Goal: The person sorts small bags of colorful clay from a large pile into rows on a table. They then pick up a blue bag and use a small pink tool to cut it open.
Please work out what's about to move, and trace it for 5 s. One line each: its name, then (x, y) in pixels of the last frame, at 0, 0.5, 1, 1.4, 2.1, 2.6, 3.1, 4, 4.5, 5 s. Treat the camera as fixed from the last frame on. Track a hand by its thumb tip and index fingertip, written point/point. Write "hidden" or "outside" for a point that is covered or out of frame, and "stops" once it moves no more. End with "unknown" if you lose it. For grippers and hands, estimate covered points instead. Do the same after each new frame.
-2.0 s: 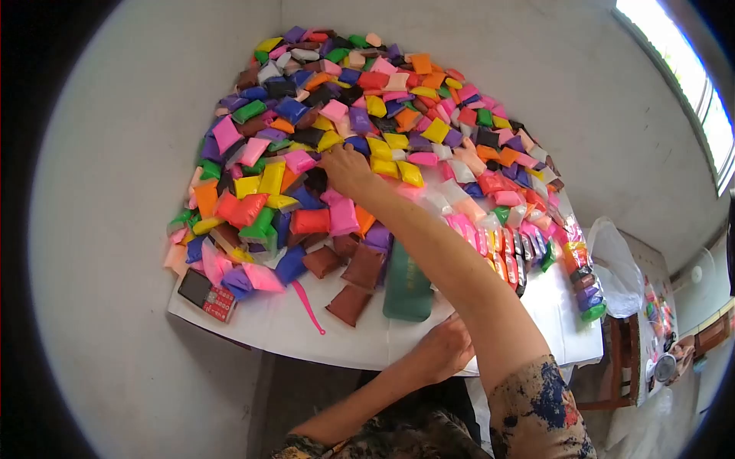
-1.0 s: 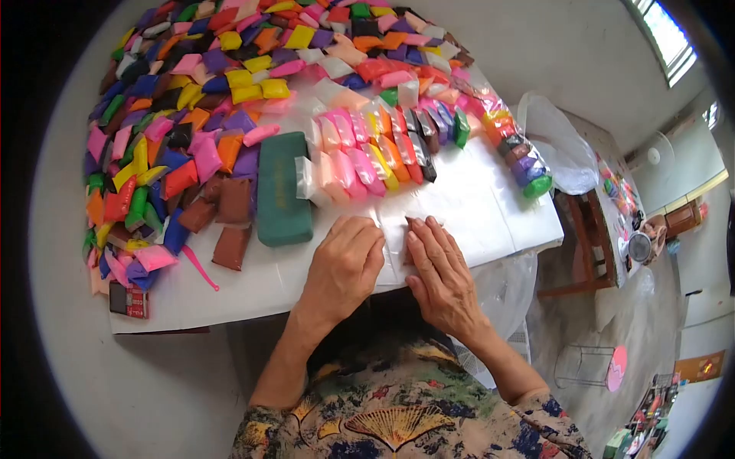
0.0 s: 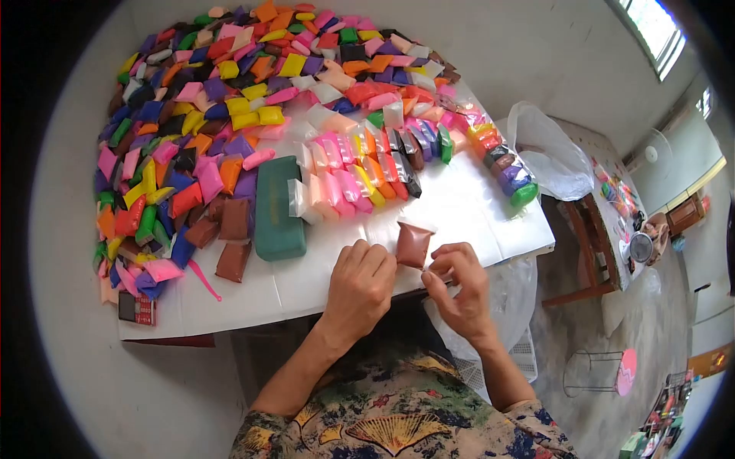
brown clay bag: (413, 244) (443, 194) (422, 171) stops
purple clay bag: (215, 88) (215, 88) (215, 88) (215, 88) (210, 89) (214, 95) (222, 105) (383, 251) (404, 244) (403, 239)
left hand: (389, 272)/(388, 268) (393, 243)/(389, 224) (393, 251)/(386, 247) (390, 261)/(384, 247) (387, 260)/(387, 236) (379, 267)/(374, 231) (388, 263)/(383, 249) (374, 255)/(375, 244) (379, 254)/(378, 251) (382, 266)/(380, 260)
right hand: (428, 272)/(436, 266) (448, 201)/(455, 191) (427, 190)/(431, 172) (407, 172)/(413, 149) (213, 98)/(213, 81) (202, 100)/(214, 84) (225, 117)/(216, 90) (396, 276)/(387, 235) (410, 272)/(422, 263) (406, 272)/(419, 264)

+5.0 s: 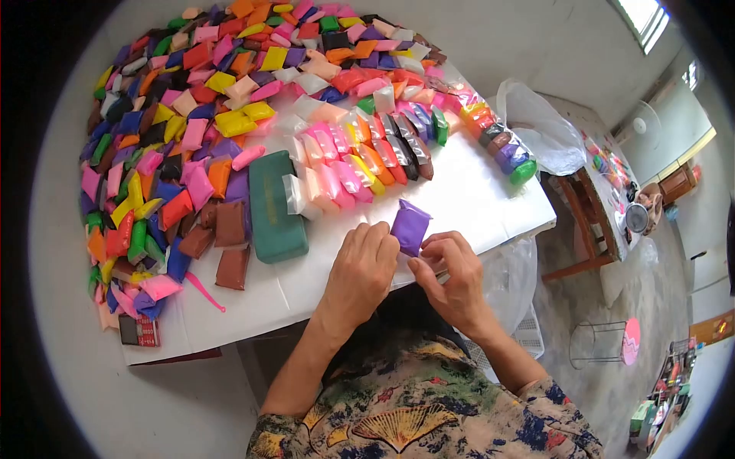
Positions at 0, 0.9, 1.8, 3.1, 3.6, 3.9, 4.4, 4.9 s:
purple clay bag: (410, 227) (449, 160) (435, 151) stops
blue clay bag: (202, 111) (202, 111) (202, 111) (197, 114) (322, 157) (409, 239) (405, 246) (425, 242)
left hand: (390, 257)/(389, 252) (393, 256)/(399, 238) (392, 254)/(389, 243) (398, 265)/(397, 241) (392, 253)/(387, 248) (388, 247)/(383, 245) (386, 250)/(389, 231) (393, 255)/(395, 247)
right hand: (415, 261)/(428, 252) (448, 179)/(452, 149) (440, 170)/(440, 145) (210, 121)/(197, 109) (337, 177)/(313, 131) (433, 251)/(411, 225) (409, 271)/(405, 230) (414, 273)/(435, 244)

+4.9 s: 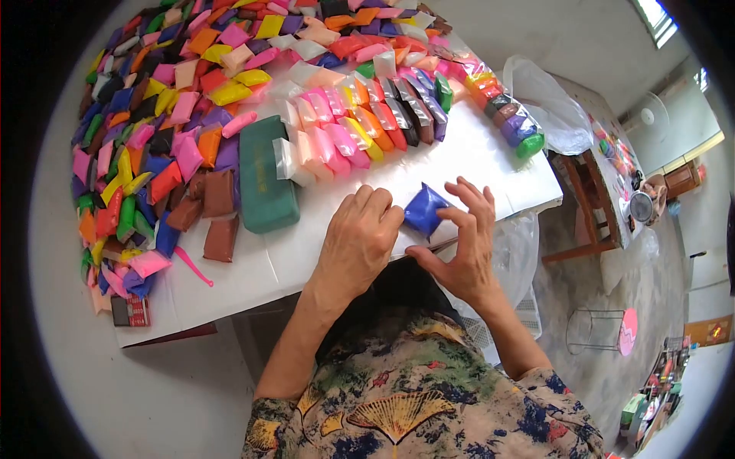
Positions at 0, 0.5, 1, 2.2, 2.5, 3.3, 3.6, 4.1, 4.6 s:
blue clay bag: (425, 211) (424, 204) (421, 195) (450, 115) stops
right hand: (412, 245)/(435, 214) (432, 235)/(440, 234) (426, 215)/(430, 205) (457, 133)/(460, 123) (449, 107)/(454, 89) outside outside (318, 7)/outside outside

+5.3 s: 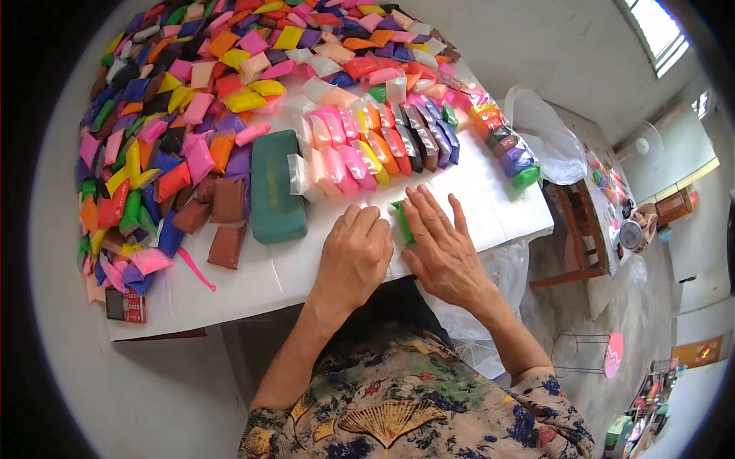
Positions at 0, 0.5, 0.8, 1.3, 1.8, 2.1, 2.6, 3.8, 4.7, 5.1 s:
green clay bag: (403, 221) (406, 227) (420, 225) (420, 221) (448, 223) (466, 204) (466, 141) hidden hidden (463, 140)
white clay bag: (323, 65) (323, 65) (323, 65) (323, 65) (323, 65) (323, 65) (323, 65) (323, 65) (304, 44) (392, 189)
left hand: (386, 237)/(384, 231) (394, 240)/(393, 226) (406, 252)/(399, 235) (402, 250)/(401, 248) (428, 263)/(429, 250) (441, 261)/(451, 242) (415, 249)/(417, 238) (350, 256)/(348, 249) stops
right hand: (408, 254)/(409, 203) (408, 253)/(409, 204) (438, 250)/(449, 237) (432, 245)/(437, 242) (440, 235)/(450, 207) (453, 225)/(454, 201) (465, 162)/(468, 142) (348, 77)/(352, 71) (308, 53)/(313, 39) (399, 204)/(393, 172)

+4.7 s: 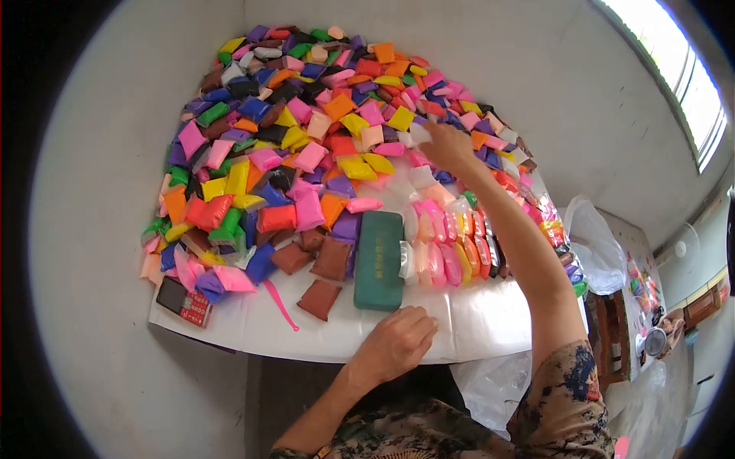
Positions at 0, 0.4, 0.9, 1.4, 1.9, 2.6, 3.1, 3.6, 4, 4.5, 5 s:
white clay bag: (420, 134) (482, 293) (464, 330) (459, 328) (480, 324) (476, 323) (463, 322) (420, 296) (406, 295) (404, 287) (405, 285)
left hand: (432, 335)/(433, 327) (430, 333)/(433, 328) (431, 333)/(436, 327) (447, 328)/(452, 317) (457, 333)/(456, 330) (448, 345)/(455, 335) (420, 335)/(416, 315) (395, 306)/(373, 277) (392, 315)/(371, 277) stops
right hand: (422, 144)/(427, 131) (483, 305)/(487, 280) (462, 348)/(475, 313) (457, 348)/(469, 313) (476, 351)/(496, 341) (480, 339)/(505, 316) (460, 325)/(485, 296) (416, 315)/(433, 278) (412, 318)/(425, 286) (414, 309)/(426, 278) (408, 313)/(424, 282)

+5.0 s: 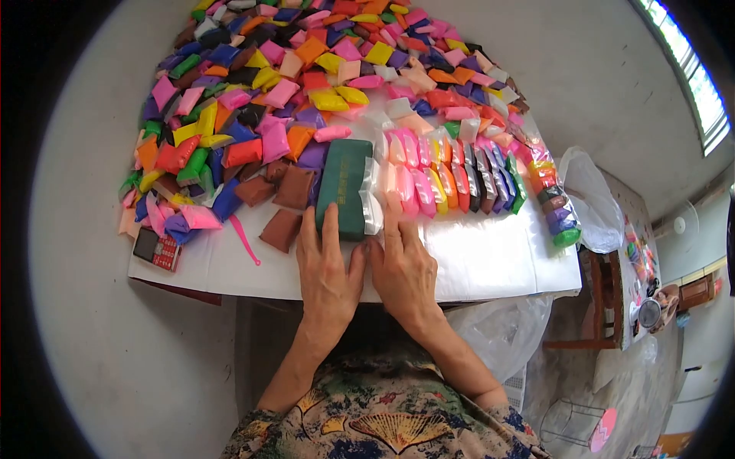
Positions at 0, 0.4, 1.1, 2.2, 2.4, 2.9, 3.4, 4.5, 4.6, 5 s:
peach clay bag: (415, 124) (415, 124) (425, 120) (432, 236) (433, 266) (436, 273) (454, 255) (457, 257) (453, 254) (399, 223)
right hand: (375, 244)/(391, 208) (400, 241)/(408, 216) (409, 116)/(416, 100) (417, 296)/(439, 251) (419, 297)/(437, 252) (434, 297)/(447, 254) (450, 291)/(471, 264) (446, 275)/(467, 259) (439, 275)/(456, 254) (399, 249)/(411, 213)

